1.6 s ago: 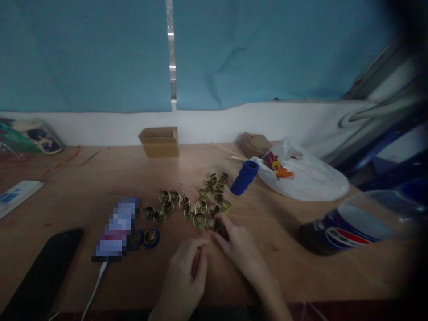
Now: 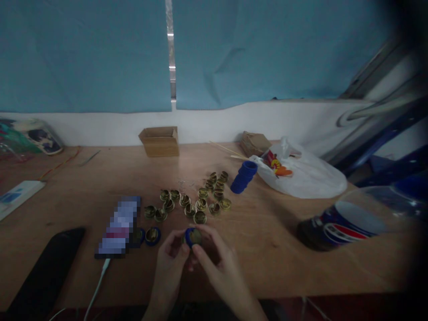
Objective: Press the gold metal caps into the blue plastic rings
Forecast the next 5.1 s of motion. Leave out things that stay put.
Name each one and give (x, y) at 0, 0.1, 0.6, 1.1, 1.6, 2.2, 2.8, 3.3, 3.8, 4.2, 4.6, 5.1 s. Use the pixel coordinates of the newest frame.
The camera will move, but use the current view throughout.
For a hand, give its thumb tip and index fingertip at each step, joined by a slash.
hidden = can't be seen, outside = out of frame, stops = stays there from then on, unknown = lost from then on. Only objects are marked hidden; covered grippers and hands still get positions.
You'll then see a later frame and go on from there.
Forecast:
gold metal cap: (194, 237) (195, 238) (198, 240) (198, 239) (211, 251) (196, 239) (199, 238) (200, 240) (201, 247) (194, 238) (196, 241) (186, 251)
blue plastic ring: (192, 237) (193, 238) (196, 240) (198, 239) (210, 251) (196, 238) (199, 236) (200, 236) (201, 241) (195, 238) (197, 237) (191, 253)
left hand: (190, 239)/(191, 235) (190, 239)/(191, 232) (189, 240)/(194, 228) (189, 237)/(197, 230) (207, 249)/(212, 250) (191, 238)/(195, 236) (194, 237)/(198, 239) (195, 239)/(201, 244) (191, 238)/(196, 243) (189, 233)/(191, 245) (188, 235)/(193, 242) (189, 234)/(189, 233)
right hand: (197, 245)/(195, 226) (197, 248)/(195, 226) (201, 251)/(195, 224) (208, 239)/(201, 234) (218, 245)/(212, 248) (204, 242)/(198, 249) (207, 240)/(200, 241) (208, 241)/(200, 242) (211, 245)/(203, 241) (202, 246)/(201, 260) (206, 245)/(201, 251) (210, 210)/(203, 210)

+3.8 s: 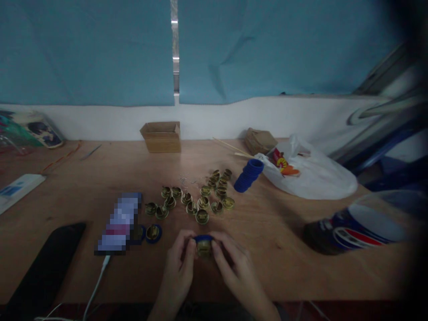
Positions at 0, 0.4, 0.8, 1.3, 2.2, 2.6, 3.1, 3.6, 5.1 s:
gold metal cap: (203, 247) (196, 238) (199, 241) (187, 250) (189, 239) (189, 239) (180, 234) (187, 246) (206, 249)
blue plastic ring: (203, 241) (197, 237) (199, 237) (193, 253) (189, 240) (189, 240) (180, 235) (186, 247) (205, 249)
left hand: (193, 237)/(198, 242) (191, 233)/(193, 245) (190, 234)/(195, 241) (191, 233)/(191, 232) (198, 242)/(194, 230) (197, 243)/(194, 231) (190, 236)/(185, 224) (204, 233)/(206, 245) (212, 261)/(206, 235)
right hand: (214, 245)/(206, 241) (204, 246)/(203, 260) (208, 246)/(204, 252) (213, 209)/(206, 209) unknown

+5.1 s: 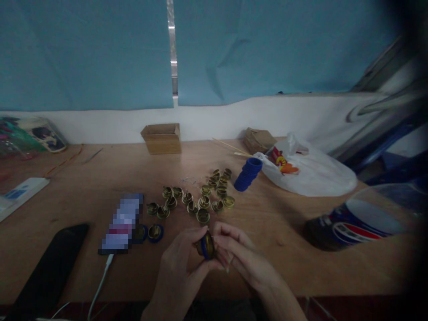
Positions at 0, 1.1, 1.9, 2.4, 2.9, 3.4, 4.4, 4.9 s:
gold metal cap: (207, 246) (203, 256) (204, 248) (203, 244) (179, 247) (175, 244) (166, 239) (166, 239)
blue plastic ring: (205, 246) (207, 256) (204, 250) (202, 244) (181, 245) (169, 242) (165, 240) (165, 240)
gold metal cap: (187, 198) (187, 198) (187, 198) (187, 198) (187, 198) (187, 198) (187, 192) (199, 233)
blue plastic ring: (254, 164) (254, 164) (254, 164) (254, 164) (254, 164) (254, 164) (256, 159) (201, 233)
left hand: (213, 258)/(206, 232) (216, 274)/(207, 239) (198, 234)/(206, 245) (198, 243)/(205, 233) (190, 248)/(186, 241) (173, 228)/(172, 218) (189, 195)/(190, 190) (208, 243)/(201, 220)
right hand: (213, 236)/(218, 246) (210, 249)/(219, 252) (207, 234)/(209, 258) (209, 239)/(214, 238) (224, 234)/(224, 235) (246, 224)/(245, 230) (251, 158)/(254, 149) (200, 246)/(200, 216)

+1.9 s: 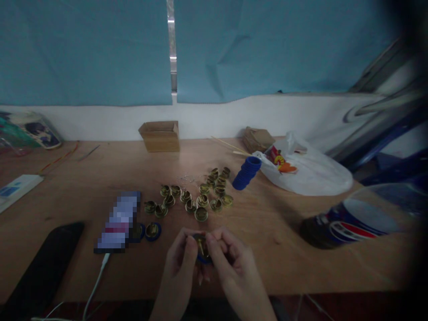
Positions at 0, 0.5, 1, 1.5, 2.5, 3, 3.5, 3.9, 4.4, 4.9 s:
gold metal cap: (202, 247) (201, 242) (177, 245) (173, 243) (164, 238) stops
blue plastic ring: (202, 249) (200, 243) (179, 244) (167, 241) (163, 239) stops
gold metal cap: (186, 197) (186, 197) (186, 197) (186, 197) (186, 190) (198, 232) (212, 234) (202, 234) (200, 236) (198, 236)
blue plastic ring: (253, 163) (253, 163) (253, 163) (253, 163) (256, 157) (200, 232) (209, 234) (199, 233) stops
left hand: (196, 233)/(205, 243) (197, 242)/(203, 232) (188, 247)/(184, 240) (171, 226)/(170, 216) (187, 193)/(188, 188) (206, 241)/(200, 219) (205, 244)/(202, 221) (197, 233)/(196, 217) (197, 233)/(199, 221) (195, 232)/(197, 223)
right hand: (205, 232)/(207, 256) (207, 237)/(212, 237) (222, 232)/(222, 234) (244, 222)/(243, 229) (251, 157)/(254, 148) (198, 245)/(199, 215) (208, 243)/(207, 218) (207, 247)/(197, 220) (213, 246)/(205, 222) (209, 240)/(202, 225)

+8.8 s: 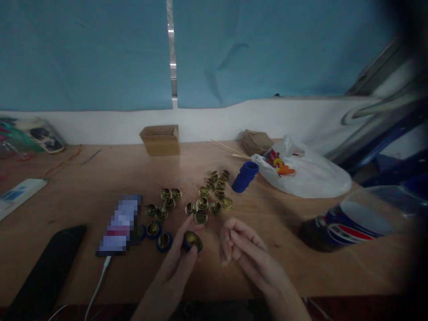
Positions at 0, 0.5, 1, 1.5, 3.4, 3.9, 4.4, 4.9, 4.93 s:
gold metal cap: (192, 242) (194, 243) (196, 244) (197, 247) (202, 245) (202, 247) (199, 244) (201, 237) (201, 236)
blue plastic ring: (192, 243) (193, 244) (199, 245) (202, 248) (206, 238) (207, 239) (203, 239) (199, 243) (199, 243)
left hand: (193, 245)/(192, 220) (199, 251)/(187, 216) (204, 258)/(195, 223) (208, 262)/(199, 226) unknown
right hand: (228, 232)/(224, 236) (213, 241)/(212, 243) (206, 241)/(209, 243) (208, 251)/(215, 252) (212, 260)/(202, 265) (211, 252)/(205, 267) (213, 251)/(205, 258) (202, 253)/(198, 252) (201, 255)/(197, 251)

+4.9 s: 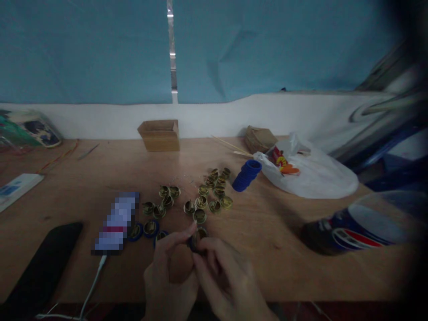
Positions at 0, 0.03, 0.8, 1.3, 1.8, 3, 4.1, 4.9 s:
gold metal cap: (199, 239) (198, 239) (195, 250) (195, 251) (193, 252) (173, 232) stops
blue plastic ring: (197, 245) (196, 246) (201, 243) (201, 244) (198, 248) (173, 232) stops
gold metal cap: (199, 216) (199, 216) (199, 216) (199, 216) (199, 216) (199, 216) (202, 218) (208, 240)
blue plastic ring: (253, 166) (253, 166) (253, 166) (253, 166) (253, 166) (253, 166) (254, 165) (207, 240)
left hand: (195, 254)/(185, 235) (194, 254)/(185, 235) (199, 254)/(199, 230) (198, 255)/(199, 235) (197, 258)/(197, 236) (173, 236)/(175, 219) (199, 225)/(202, 211) (201, 250)/(205, 230)
right hand: (200, 257)/(195, 255) (199, 258)/(194, 254) (203, 244)/(204, 249) (204, 247)/(206, 254) (203, 234)/(202, 242) (217, 226)/(217, 235) (252, 169)/(256, 157) (213, 247)/(208, 230)

